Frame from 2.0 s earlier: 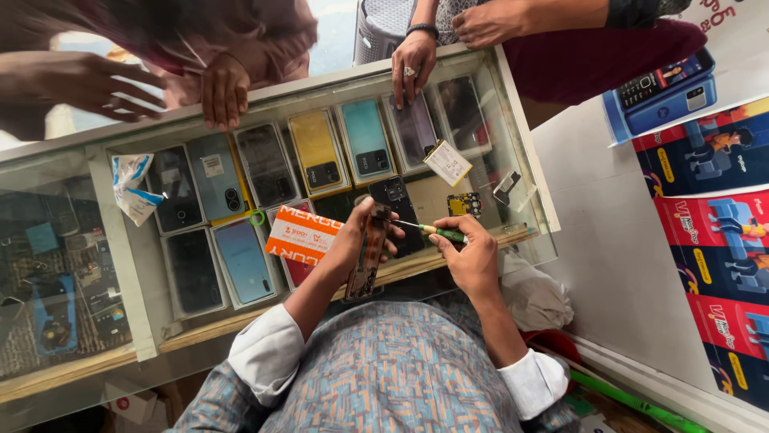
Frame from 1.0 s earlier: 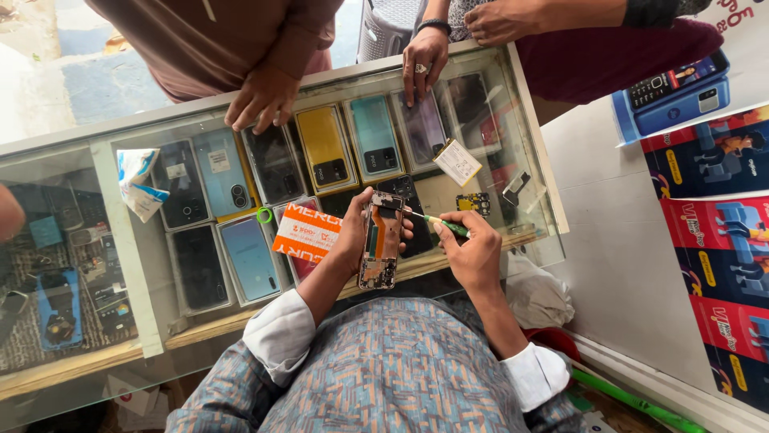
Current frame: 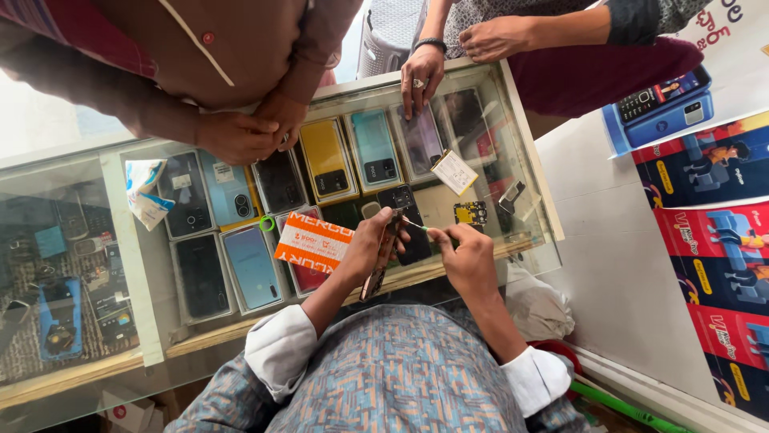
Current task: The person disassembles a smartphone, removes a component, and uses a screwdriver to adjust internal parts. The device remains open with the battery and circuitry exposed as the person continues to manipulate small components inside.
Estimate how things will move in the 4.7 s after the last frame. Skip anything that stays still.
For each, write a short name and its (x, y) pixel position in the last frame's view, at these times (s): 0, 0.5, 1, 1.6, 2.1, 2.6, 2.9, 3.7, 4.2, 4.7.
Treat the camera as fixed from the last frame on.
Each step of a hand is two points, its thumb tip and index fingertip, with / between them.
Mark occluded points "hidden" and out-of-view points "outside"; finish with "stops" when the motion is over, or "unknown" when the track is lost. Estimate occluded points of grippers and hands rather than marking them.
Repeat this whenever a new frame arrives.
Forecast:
left hand: (385, 206)/(407, 224) (382, 207)/(405, 229) (380, 207)/(404, 228) (377, 199)/(402, 225) (378, 204)/(401, 229) (380, 207)/(402, 234) (375, 201)/(402, 227) (373, 187)/(420, 215) (372, 192)/(416, 218) (364, 189)/(411, 214)
right hand: (431, 230)/(439, 229) (431, 234)/(432, 231) (433, 230)/(433, 221) (426, 235)/(438, 209) (426, 235)/(435, 216) (430, 235)/(432, 232) (433, 243)/(441, 231) (434, 228)/(440, 222) (426, 223)/(431, 218) (420, 224)/(423, 213)

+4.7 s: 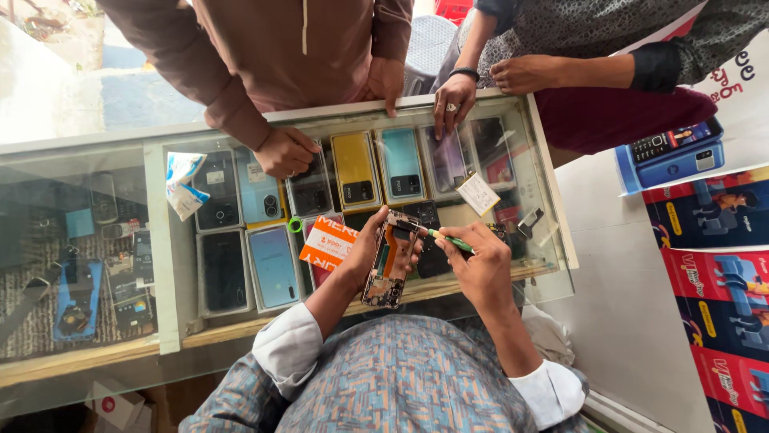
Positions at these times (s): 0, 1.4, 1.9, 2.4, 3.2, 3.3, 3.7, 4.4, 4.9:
green-handled screwdriver: (447, 239) (446, 247) (446, 247) (446, 248) (449, 249) (448, 249) (449, 252) (455, 257) (465, 265)
left hand: (386, 202)/(429, 229) (398, 219)/(421, 243) (401, 219)/(422, 242) (401, 220)/(422, 246) (404, 219)/(423, 246) (404, 221)/(423, 248) (403, 220)/(422, 248) (402, 217)/(423, 246) (393, 202)/(426, 231)
right hand: (439, 239)/(443, 229) (440, 244)/(446, 239) (440, 245)/(446, 243) (440, 246)/(445, 243) (444, 247)/(451, 231) (441, 250)/(453, 233) (439, 253)/(449, 243) (448, 259)/(458, 250) (459, 261)/(467, 260)

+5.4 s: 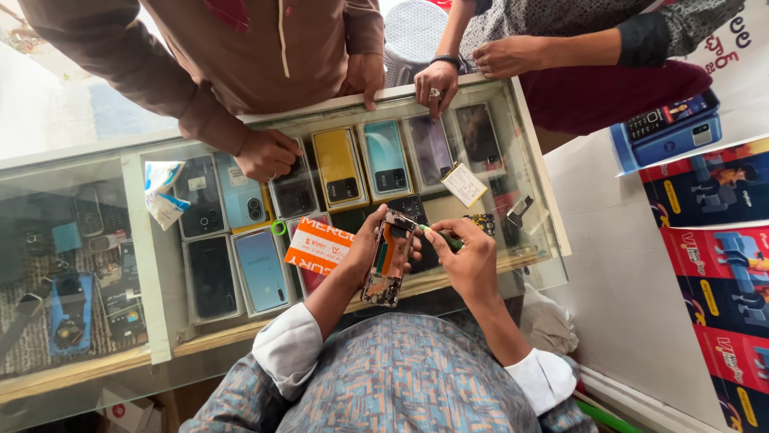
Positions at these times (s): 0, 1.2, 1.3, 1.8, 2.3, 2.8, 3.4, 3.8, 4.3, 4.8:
left hand: (385, 200)/(426, 229) (390, 206)/(417, 230) (391, 210)/(414, 233) (394, 212)/(412, 236) (394, 209)/(413, 237) (393, 211)/(411, 238) (395, 211)/(412, 241) (395, 210)/(410, 241) (422, 231)/(402, 227) (428, 242)/(395, 210)
right hand: (430, 232)/(437, 229) (429, 236)/(435, 229) (429, 233)/(437, 226) (429, 235)/(439, 231) (434, 233)/(443, 217) (434, 235)/(436, 228) (434, 241)/(436, 230) (434, 247)/(442, 237) (442, 236)/(440, 224) (426, 228)/(423, 218)

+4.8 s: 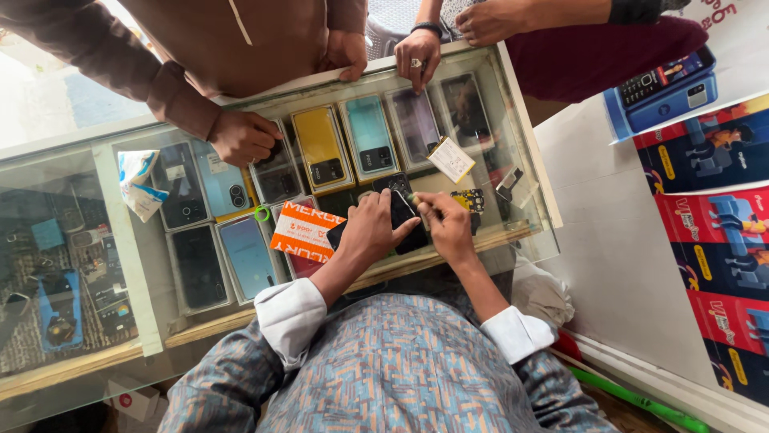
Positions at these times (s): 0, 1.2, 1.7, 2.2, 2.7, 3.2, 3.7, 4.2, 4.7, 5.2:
opened smartphone chassis: (382, 229) (378, 247) (381, 248) (385, 250) (395, 241) (396, 239) (396, 237) (400, 251) (392, 252) (391, 252)
green-handled screwdriver: (424, 213) (401, 217) (407, 213) (417, 205) (446, 195) (426, 202) (425, 199) (410, 222) (404, 222) (403, 219)
left hand: (419, 221)/(385, 190) (375, 188)/(405, 209) (379, 188)/(410, 210) (378, 191)/(417, 212) (376, 202)/(420, 199) (380, 213)/(413, 196) (373, 208)/(414, 192) (382, 195)/(418, 207) (386, 197)/(414, 225) (384, 194)/(411, 217)
right hand: (416, 207)/(413, 197) (398, 205)/(397, 191) (399, 202)/(402, 194) (404, 204)/(402, 192) (419, 210)/(428, 193) (404, 211)/(410, 208) (405, 209)/(408, 211) (415, 217)/(406, 195) (408, 222)/(403, 197) (399, 217)/(400, 197)

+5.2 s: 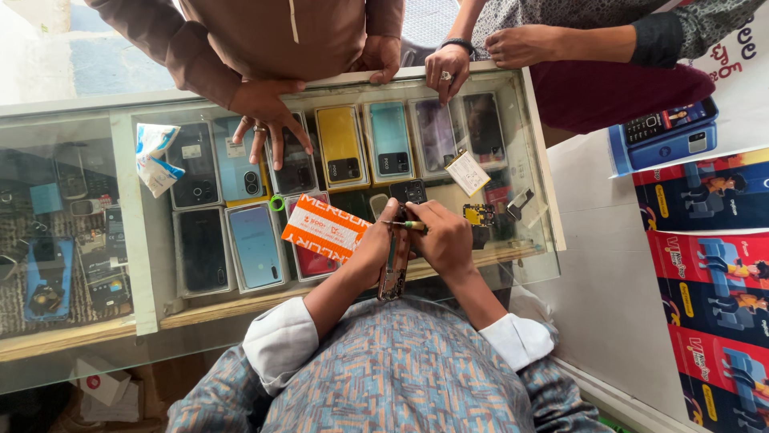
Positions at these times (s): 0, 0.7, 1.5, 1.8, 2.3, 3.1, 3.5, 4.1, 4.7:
opened smartphone chassis: (394, 256) (394, 254) (391, 254) (390, 253) (386, 251) (380, 231) (370, 237) (380, 258) (378, 261)
green-handled screwdriver: (411, 225) (410, 219) (409, 218) (409, 218) (415, 216) (414, 207) (436, 212) (408, 227) (414, 225)
left hand: (393, 198)/(416, 224) (397, 196)/(415, 224) (398, 198)/(410, 222) (400, 195)/(410, 220) (401, 196)/(411, 210) (417, 228)/(382, 173) (378, 194)/(390, 185) (382, 196)/(408, 212) (395, 205)/(411, 203)
right hand: (407, 222)/(410, 203) (406, 221)/(406, 207) (407, 219)/(405, 206) (404, 220)/(405, 207) (406, 210)/(406, 204) (422, 206)/(410, 188) (424, 211)/(425, 201) (403, 224)/(406, 197) (418, 222)/(411, 203)

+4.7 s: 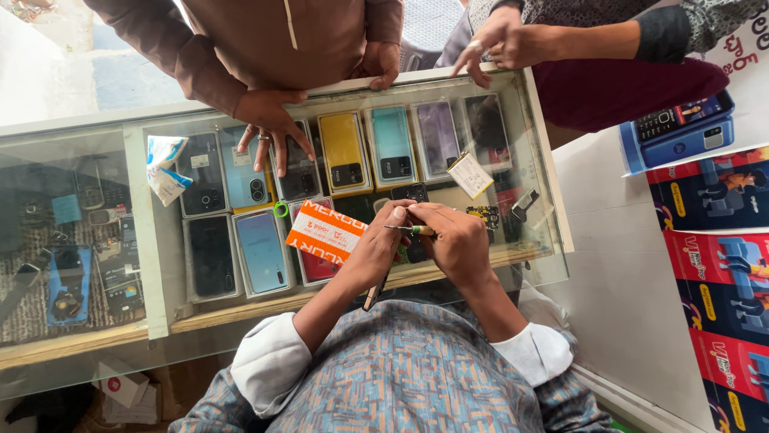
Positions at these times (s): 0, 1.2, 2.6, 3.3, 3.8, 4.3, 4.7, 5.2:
green-handled screwdriver: (417, 229) (418, 218) (423, 216) (445, 212) (454, 227) (438, 238) (437, 238) (432, 230)
left hand: (399, 209)/(415, 206) (399, 204)/(410, 236) (395, 204)/(415, 229) (382, 197)/(421, 207) (377, 198)/(417, 205) (383, 201)/(422, 208) (389, 206)/(420, 210) (397, 208)/(420, 214)
right hand: (422, 225)/(414, 206) (412, 224)/(413, 207) (413, 220)/(412, 213) (423, 207)/(423, 202) (454, 214)/(439, 207) (434, 242)/(438, 232) (435, 239)/(439, 230) (435, 231)/(444, 234)

